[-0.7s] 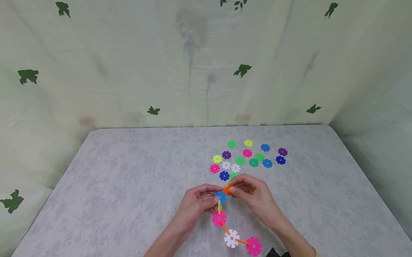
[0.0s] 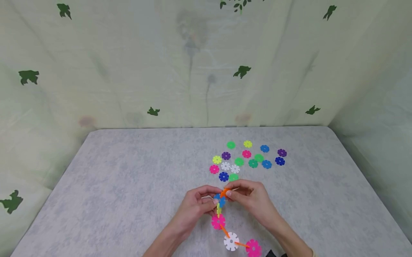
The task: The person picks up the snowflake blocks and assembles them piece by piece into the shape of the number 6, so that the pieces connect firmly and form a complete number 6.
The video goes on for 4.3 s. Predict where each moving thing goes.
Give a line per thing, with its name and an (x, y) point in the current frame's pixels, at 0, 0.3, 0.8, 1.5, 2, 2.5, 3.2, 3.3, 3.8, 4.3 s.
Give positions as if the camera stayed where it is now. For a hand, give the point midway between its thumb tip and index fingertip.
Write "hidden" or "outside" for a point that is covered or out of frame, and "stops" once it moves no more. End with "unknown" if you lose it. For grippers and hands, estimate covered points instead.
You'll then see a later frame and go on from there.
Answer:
multicolored snowflake block chain: (218, 221) (220, 219) (217, 216) (214, 213) (215, 214) (216, 214) (216, 218) (216, 218) (219, 226) (217, 223)
orange snowflake block: (225, 193) (223, 190) (220, 188) (218, 186) (220, 189) (222, 190) (224, 196) (223, 195) (218, 202) (214, 199)
white snowflake block: (235, 169) (235, 169) (235, 169) (237, 173) (238, 181) (232, 185) (229, 189) (228, 188) (220, 191) (216, 191)
left hand: (215, 197) (214, 194) (211, 192) (208, 191) (211, 191) (213, 193) (214, 197) (214, 195) (214, 191) (209, 190)
right hand: (220, 189) (226, 183) (229, 168) (232, 172) (231, 178) (225, 181) (222, 186) (222, 185) (217, 189) (231, 180)

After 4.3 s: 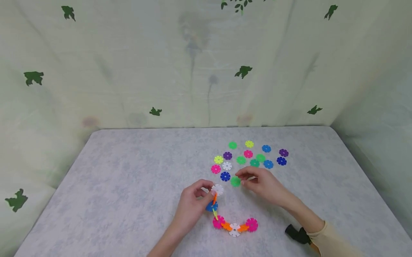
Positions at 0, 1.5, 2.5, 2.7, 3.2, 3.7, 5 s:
multicolored snowflake block chain: (219, 222) (224, 226) (226, 235) (230, 232) (232, 223) stops
orange snowflake block: (215, 198) (214, 201) (217, 206) stops
green snowflake block: (236, 182) (235, 185) (224, 194) (223, 192) (219, 187) (220, 189) (223, 192)
dark blue snowflake block: (225, 176) (225, 176) (225, 176) (225, 176) (225, 176) (225, 177) (232, 185)
right hand: (233, 180) (228, 182) (220, 191) (220, 189) (227, 177) (219, 176) (226, 183)

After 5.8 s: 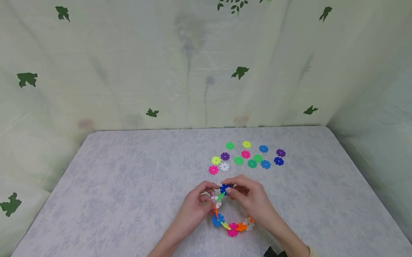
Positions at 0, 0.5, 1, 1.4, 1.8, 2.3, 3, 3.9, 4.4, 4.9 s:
multicolored snowflake block chain: (233, 230) (234, 231) (235, 231) (237, 231) (238, 231) (239, 232) stops
orange snowflake block: (216, 212) (215, 217) (214, 218) (214, 219) (216, 220) (218, 222) (219, 226) stops
white snowflake block: (216, 202) (212, 208) (210, 209) (210, 210) (211, 211) (213, 213) (214, 217) (212, 217) stops
green snowflake block: (220, 197) (215, 201) (212, 201) (211, 202) (212, 203) (213, 204) (215, 207) (212, 207) stops
dark blue snowflake block: (225, 189) (218, 191) (214, 191) (213, 192) (213, 193) (214, 194) (217, 197) (214, 198) stops
white snowflake block: (224, 166) (224, 166) (224, 166) (225, 168) (227, 171) (230, 182) (223, 192) (220, 192) stops
right hand: (218, 187) (218, 185) (221, 167) (218, 169) (221, 171) (225, 181) (219, 190) (215, 173) (207, 170) (210, 170)

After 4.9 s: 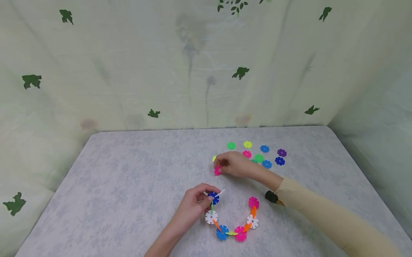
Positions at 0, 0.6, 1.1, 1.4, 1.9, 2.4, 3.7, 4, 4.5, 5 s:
orange snowflake block: (217, 226) (217, 224) (217, 224) (218, 224) (217, 227) (216, 228) (220, 233) (222, 235) stops
white snowflake block: (212, 218) (211, 216) (212, 216) (212, 216) (211, 219) (210, 219) (213, 227) (214, 230) stops
green snowflake block: (212, 208) (211, 207) (212, 206) (212, 207) (211, 209) (210, 210) (211, 219) (211, 221) stops
dark blue snowflake block: (213, 198) (213, 198) (214, 198) (214, 198) (213, 199) (213, 201) (210, 209) (209, 211) stops
white snowflake block: (220, 193) (220, 193) (221, 193) (221, 193) (220, 196) (220, 198) (213, 202) stops
pink snowflake block: (218, 171) (231, 175) (232, 187) (231, 186) (228, 190) (227, 191) (217, 194) stops
light blue snowflake block: (267, 164) (267, 164) (267, 164) (267, 164) (267, 164) (267, 164) (267, 164) (267, 164) (268, 166) (262, 172)
right hand: (211, 170) (225, 174) (226, 184) (225, 184) (223, 188) (221, 191) (243, 178) (260, 164) (261, 166) (255, 171)

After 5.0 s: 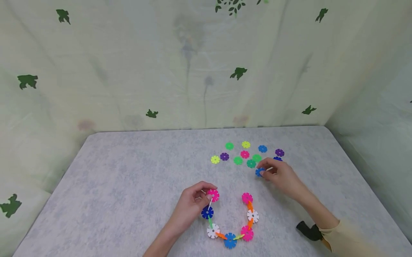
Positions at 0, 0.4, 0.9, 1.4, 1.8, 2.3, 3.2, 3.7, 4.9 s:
light blue snowflake block: (260, 172) (243, 179) (227, 184) (223, 188) (222, 189) stops
dark blue snowflake block: (277, 158) (277, 158) (277, 158) (277, 158) (277, 158) (277, 158) (277, 158) (278, 163) (236, 183)
right hand: (253, 171) (236, 178) (222, 182) (219, 186) (217, 189) (215, 193) (269, 159) (271, 163) (230, 181)

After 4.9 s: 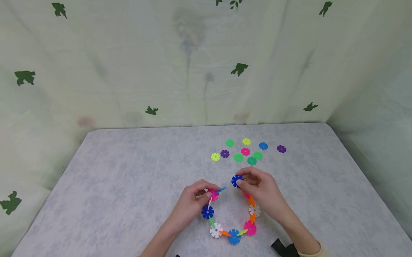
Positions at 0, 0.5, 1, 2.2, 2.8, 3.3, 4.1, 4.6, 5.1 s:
multicolored snowflake block chain: (250, 228) (250, 229) (250, 229) (257, 225) stops
orange snowflake block: (225, 233) (225, 235) (226, 237) (236, 241) (235, 242) (236, 243) (235, 243) (237, 243) (240, 245)
white snowflake block: (216, 230) (216, 231) (218, 234) (226, 240) (226, 242) (226, 243) (225, 243) (228, 244) (231, 246)
green snowflake block: (212, 221) (212, 223) (214, 225) (219, 233) (218, 236) (218, 237) (218, 236) (220, 237) (222, 240)
dark blue snowflake block: (207, 212) (208, 213) (209, 215) (212, 226) (211, 228) (211, 230) (210, 229) (212, 230) (214, 233)
white snowflake block: (209, 203) (209, 204) (211, 206) (210, 216) (208, 219) (208, 220) (208, 219) (209, 221) (212, 223)
pink snowflake block: (213, 195) (213, 197) (216, 198) (209, 207) (208, 210) (207, 210) (206, 210) (208, 211) (209, 213)
light blue snowflake block: (221, 190) (222, 191) (221, 193) (213, 200) (212, 202) stops
dark blue snowflake block: (237, 181) (231, 186) (230, 188) (219, 193) (217, 194) stops
purple snowflake block: (281, 148) (281, 148) (281, 148) (281, 148) (281, 148) (281, 151) (266, 168) (244, 183) (230, 194)
right hand: (230, 179) (225, 183) (224, 187) (255, 167) (275, 147) (275, 149) (261, 166) (239, 180) (225, 191)

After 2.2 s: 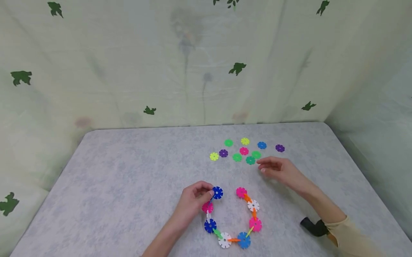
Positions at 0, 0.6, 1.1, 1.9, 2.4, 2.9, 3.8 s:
orange snowflake block: (234, 241) (234, 242) (234, 243) (234, 243) (236, 243) (239, 244) (238, 249)
white snowflake block: (225, 240) (224, 242) (225, 243) (224, 243) (226, 244) (230, 246) (228, 250)
green snowflake block: (218, 233) (217, 236) (217, 237) (217, 236) (218, 237) (221, 240) (220, 245)
dark blue snowflake block: (210, 226) (210, 228) (210, 230) (209, 229) (211, 230) (213, 233) (211, 239)
white snowflake block: (209, 216) (207, 219) (207, 220) (206, 219) (208, 221) (210, 223) (209, 228)
pink snowflake block: (207, 207) (206, 210) (206, 210) (205, 210) (207, 211) (207, 213) (207, 218)
light blue snowflake block: (212, 200) (210, 202) (210, 203) (210, 202) (211, 203) (211, 204) (211, 208)
purple snowflake block: (280, 148) (279, 147) (280, 150) (265, 167) (242, 182) (228, 193) (224, 198)
right hand: (254, 167) (273, 146) (273, 149) (260, 165) (237, 179) (224, 191) (219, 198)

